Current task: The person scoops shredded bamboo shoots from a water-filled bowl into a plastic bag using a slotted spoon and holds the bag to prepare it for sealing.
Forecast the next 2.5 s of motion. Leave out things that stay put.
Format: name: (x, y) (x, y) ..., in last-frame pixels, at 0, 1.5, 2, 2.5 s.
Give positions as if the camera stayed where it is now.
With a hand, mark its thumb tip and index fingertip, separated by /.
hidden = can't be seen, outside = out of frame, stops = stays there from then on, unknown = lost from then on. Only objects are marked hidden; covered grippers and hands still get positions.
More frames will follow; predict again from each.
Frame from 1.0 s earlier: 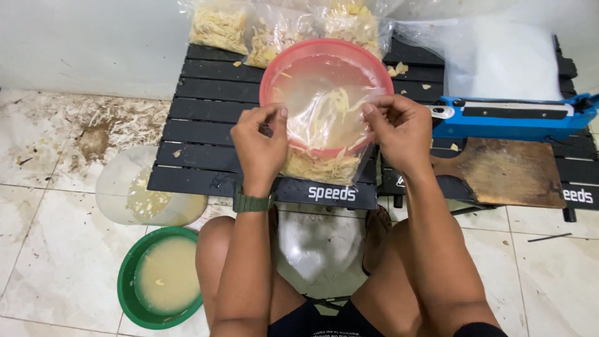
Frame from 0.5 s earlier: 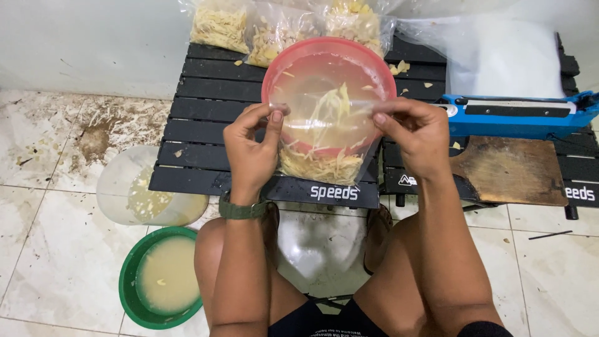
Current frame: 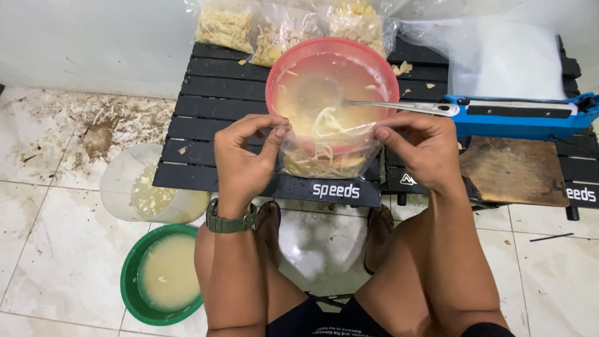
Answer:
clear plastic bag of shredded bamboo shoots: (326, 150) (335, 152) (334, 148) (346, 144)
left hand: (283, 125)/(285, 126) (303, 125)/(315, 136) (294, 133)/(314, 145) (309, 134)/(321, 141)
right hand: (377, 137)/(378, 126) (372, 105)/(369, 95) (360, 95)/(352, 95) (463, 124)/(462, 129)

